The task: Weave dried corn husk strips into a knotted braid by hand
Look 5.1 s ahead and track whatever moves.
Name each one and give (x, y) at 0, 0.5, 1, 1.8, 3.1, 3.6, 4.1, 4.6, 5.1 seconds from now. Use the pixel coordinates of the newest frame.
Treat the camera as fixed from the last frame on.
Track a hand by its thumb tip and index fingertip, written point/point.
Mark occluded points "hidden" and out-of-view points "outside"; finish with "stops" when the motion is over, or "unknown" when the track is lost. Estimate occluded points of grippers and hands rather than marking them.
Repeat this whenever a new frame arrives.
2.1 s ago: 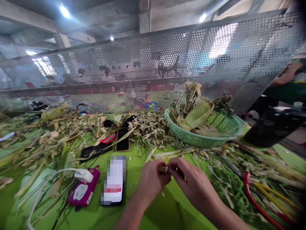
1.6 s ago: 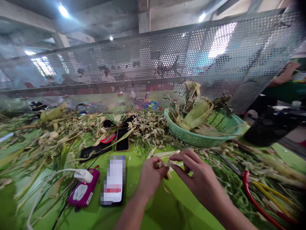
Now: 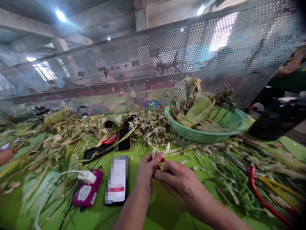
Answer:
knotted corn husk braid: (158, 162) (160, 160) (162, 159) (161, 156) (162, 162) (167, 161) (176, 165) (174, 165) (182, 170)
left hand: (161, 153)/(162, 155) (163, 154)/(163, 155) (163, 154)/(164, 156) (163, 152)/(165, 153) (160, 152)/(159, 158) (165, 156)/(170, 158) (176, 163)/(178, 172) (185, 172)/(185, 175) (193, 178)/(194, 188)
right hand: (163, 178)/(154, 177) (163, 176)/(158, 177) (164, 171)/(162, 169) (168, 174)/(167, 178) (173, 160)/(175, 165) (173, 158)/(170, 157) (179, 153)/(182, 157) (175, 161)/(172, 161) (177, 158)/(180, 162)

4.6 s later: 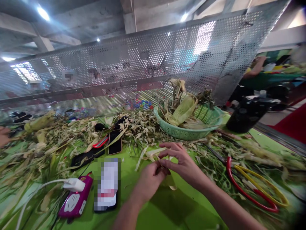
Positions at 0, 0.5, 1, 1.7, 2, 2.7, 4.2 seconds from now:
knotted corn husk braid: (162, 162) (168, 166) (172, 169) (158, 159) (157, 159) (154, 157) (157, 157)
left hand: (171, 168)/(172, 170) (178, 172)/(179, 182) (177, 173)/(181, 183) (156, 155)/(159, 153) (156, 156)/(158, 155) (155, 155)/(155, 154) (160, 158)/(161, 154)
right hand: (162, 158)/(160, 159) (164, 155)/(167, 159) (166, 152)/(168, 155) (162, 159)/(162, 162) (161, 157)/(164, 162) (159, 162)/(161, 162) (163, 155)/(164, 159)

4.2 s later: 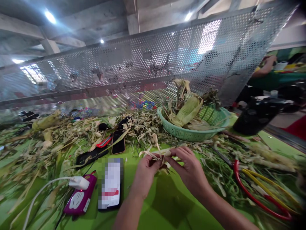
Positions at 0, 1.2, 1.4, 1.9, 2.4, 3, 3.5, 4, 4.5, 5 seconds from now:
knotted corn husk braid: (162, 158) (160, 158) (160, 157) (159, 157) (160, 164) (158, 167) (158, 163) (162, 163) stops
left hand: (164, 159)/(165, 155) (167, 165)/(168, 162) (163, 159)/(165, 155) (162, 159)/(165, 157) (164, 172)/(167, 173) (158, 158)/(164, 162) (155, 158)/(156, 163) (162, 166)/(160, 161) (159, 167)/(161, 162) (161, 166)/(161, 163)
right hand: (167, 156)/(168, 160) (165, 159)/(164, 157) (166, 158)/(166, 154) (164, 158)/(163, 158) (163, 164)/(164, 162) (165, 163)/(160, 164) (164, 163)/(160, 164) (167, 161)/(167, 167) (166, 163)/(169, 171) (166, 161)/(163, 165)

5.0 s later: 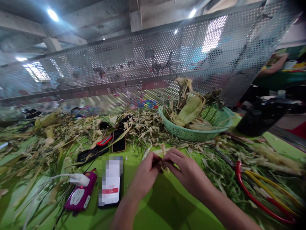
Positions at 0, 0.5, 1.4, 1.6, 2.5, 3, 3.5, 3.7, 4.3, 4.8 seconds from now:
knotted corn husk braid: (162, 163) (161, 160) (161, 159) (158, 155) (158, 154) (155, 153) (159, 155) (161, 157) (164, 160) (167, 164)
left hand: (161, 165)/(162, 163) (167, 167)/(164, 164) (162, 158)/(159, 158) (155, 154)/(153, 155) (163, 158)/(161, 155) (156, 153)/(155, 151) (156, 154)/(155, 150) (159, 155)/(159, 152) (163, 158)/(165, 159) (168, 163)/(167, 166)
right hand: (166, 161)/(163, 165) (165, 164)/(161, 166) (167, 159)/(162, 158) (164, 161)/(161, 161) (165, 161)/(160, 161) (160, 165)/(156, 166) (167, 154)/(166, 153) (167, 154)/(169, 159) (167, 154)/(166, 156) (170, 153)/(169, 150)

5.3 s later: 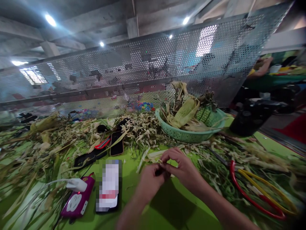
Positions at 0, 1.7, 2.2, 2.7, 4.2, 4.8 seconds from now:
knotted corn husk braid: (162, 166) (158, 163) (164, 164) (150, 156) (151, 158) (159, 161)
left hand: (170, 174)/(169, 177) (162, 160)/(167, 160) (163, 160)/(171, 160) (149, 151)/(153, 153) (151, 154)/(153, 157) (162, 160)/(165, 161)

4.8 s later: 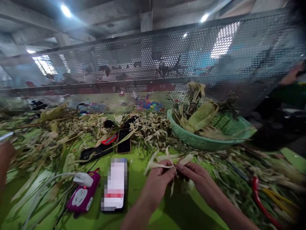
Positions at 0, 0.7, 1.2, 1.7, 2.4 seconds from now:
knotted corn husk braid: (174, 168) (181, 172) (178, 174) (175, 168) (173, 165)
left hand: (179, 168)/(181, 169) (183, 173)/(187, 170) (181, 177)/(190, 179) (173, 163)/(178, 171) (172, 163)/(174, 168)
right hand: (176, 164)/(177, 175) (177, 165)/(174, 166) (176, 166)/(179, 167) (181, 161)/(179, 167) (173, 170)/(176, 180)

